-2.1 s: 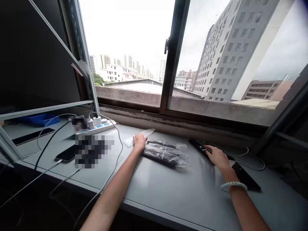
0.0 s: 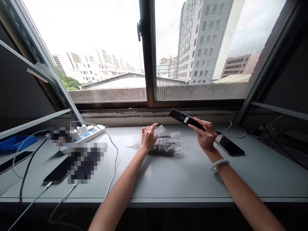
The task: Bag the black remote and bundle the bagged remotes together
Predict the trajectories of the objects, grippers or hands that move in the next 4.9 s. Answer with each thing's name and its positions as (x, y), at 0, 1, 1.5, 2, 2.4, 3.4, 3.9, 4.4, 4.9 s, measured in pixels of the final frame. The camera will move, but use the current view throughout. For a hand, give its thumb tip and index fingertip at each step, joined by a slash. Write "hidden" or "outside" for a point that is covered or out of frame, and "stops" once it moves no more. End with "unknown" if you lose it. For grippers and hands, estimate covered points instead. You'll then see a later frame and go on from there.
black remote control: (188, 120) (188, 130) (186, 131) (179, 134) (161, 140) (166, 134) (159, 140) (152, 140) (151, 147)
clear plastic sleeve bag: (147, 137) (148, 135) (149, 136) (146, 142) (146, 140) (161, 136) (163, 140) (160, 138) (157, 146)
left hand: (155, 133)/(158, 126) (158, 135)/(163, 133) (166, 139)/(168, 132) (166, 140)/(165, 136) (170, 141)/(168, 135) (167, 140)/(164, 131) (174, 145)/(174, 132) (165, 138)/(169, 126) (171, 144)/(174, 142)
right hand: (198, 126)/(188, 126) (201, 124)/(194, 124) (199, 125)/(196, 124) (190, 125)/(181, 128) (172, 137)/(167, 132) (182, 132)/(177, 127) (176, 138)/(173, 134) (179, 131)/(177, 128) (185, 129)/(182, 127)

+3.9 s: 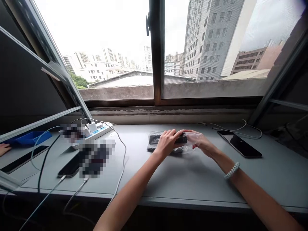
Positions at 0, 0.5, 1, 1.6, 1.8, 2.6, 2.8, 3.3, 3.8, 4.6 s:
black remote control: (167, 139) (159, 138) (158, 145) (166, 157) (164, 157) (170, 155) (170, 155) (169, 152) stops
clear plastic sleeve bag: (172, 139) (168, 137) (165, 145) (171, 158) (170, 157) (174, 155) (174, 156) (174, 153) (176, 153) (177, 152)
bundle of bagged remotes: (168, 147) (168, 147) (168, 147) (168, 147) (168, 147) (169, 142) (168, 142) (170, 141) (171, 140) (172, 139)
left hand: (183, 144)/(183, 131) (173, 136)/(178, 124) (179, 143)/(182, 141) (199, 164)/(191, 162) (198, 168)/(195, 145) (174, 140)/(164, 132) (174, 140)/(165, 133) (169, 137)/(160, 132) (174, 139)/(164, 132) (177, 140)/(170, 131)
right hand: (185, 137)/(182, 133) (188, 129)/(186, 127) (194, 127)/(192, 126) (194, 129)/(192, 126) (193, 129)/(191, 127) (175, 159)/(172, 139) (176, 156)/(173, 137) (177, 155)/(178, 134) (178, 155)/(177, 135) (182, 139)/(182, 130)

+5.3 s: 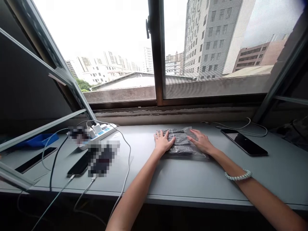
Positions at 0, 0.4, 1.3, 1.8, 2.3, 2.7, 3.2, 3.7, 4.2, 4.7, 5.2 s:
left hand: (175, 137)/(168, 131) (178, 140)/(170, 133) (155, 131)/(155, 129) (156, 131)/(158, 131) (153, 126)/(154, 126) (162, 131)/(161, 133) (163, 129)/(162, 132) (162, 130)/(161, 132) (165, 131)/(162, 133) (162, 129)/(162, 131) (161, 128)/(163, 132)
right hand: (188, 136)/(188, 130) (180, 155)/(176, 138) (201, 135)/(196, 130) (198, 136)/(194, 133) (198, 132)/(193, 132) (196, 129)/(193, 130) (200, 128)/(200, 124) (199, 128)/(200, 124) (199, 127)/(199, 123) (201, 125)/(199, 125) (197, 128)/(198, 125)

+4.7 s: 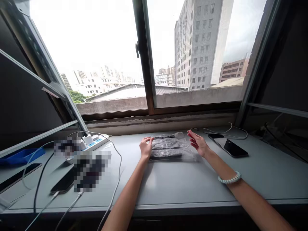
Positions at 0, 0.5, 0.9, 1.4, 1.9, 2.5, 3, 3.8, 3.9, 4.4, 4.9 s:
black remote control: (166, 154) (166, 154) (166, 154) (167, 155) (168, 154) (167, 151) (161, 150) (142, 150) stops
clear plastic sleeve bag: (172, 155) (172, 155) (172, 155) (173, 155) (174, 154) (173, 151) (166, 148) (146, 147) stops
bundle of bagged remotes: (166, 142) (166, 142) (166, 142) (167, 142) (166, 142) (165, 141) (154, 142) (133, 144) stops
left hand: (153, 138)/(154, 140) (153, 136)/(154, 140) (156, 138)/(160, 138) (175, 162)/(167, 140) (177, 159)/(169, 141) (177, 157)/(169, 141) (173, 150)/(158, 140) (154, 146)/(139, 141) (153, 147)/(139, 140) (155, 147)/(149, 142) (150, 142)/(151, 144)
right hand: (189, 131)/(188, 132) (186, 135)/(187, 132) (187, 132)/(187, 131) (190, 131)/(188, 131) (191, 131)/(188, 131) (193, 130)/(190, 132) (194, 132)/(192, 133) (190, 137)/(189, 138) (190, 137)/(189, 138) (189, 137)/(188, 139) (187, 137)/(185, 139)

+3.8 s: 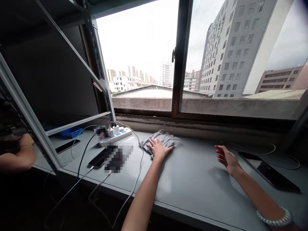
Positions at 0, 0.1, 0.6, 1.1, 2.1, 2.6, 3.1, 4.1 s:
black remote control: (161, 148) (161, 148) (162, 151) (163, 150) (163, 150) (163, 150) (164, 149) (181, 156)
clear plastic sleeve bag: (166, 146) (166, 146) (166, 148) (167, 147) (167, 147) (167, 147) (168, 147) (191, 156)
left hand: (173, 147)/(159, 139) (172, 147)/(159, 138) (175, 149)/(169, 143) (170, 142)/(171, 144) (178, 143)/(177, 145) (178, 144)/(176, 146) (173, 147)/(168, 142) (194, 160)/(190, 153)
right hand: (217, 147)/(215, 148) (217, 147)/(215, 148) (216, 147)/(213, 148) (214, 146)/(211, 148) (211, 150)/(213, 144) (213, 149)/(216, 144) (214, 148)/(216, 145) (210, 155)/(209, 154)

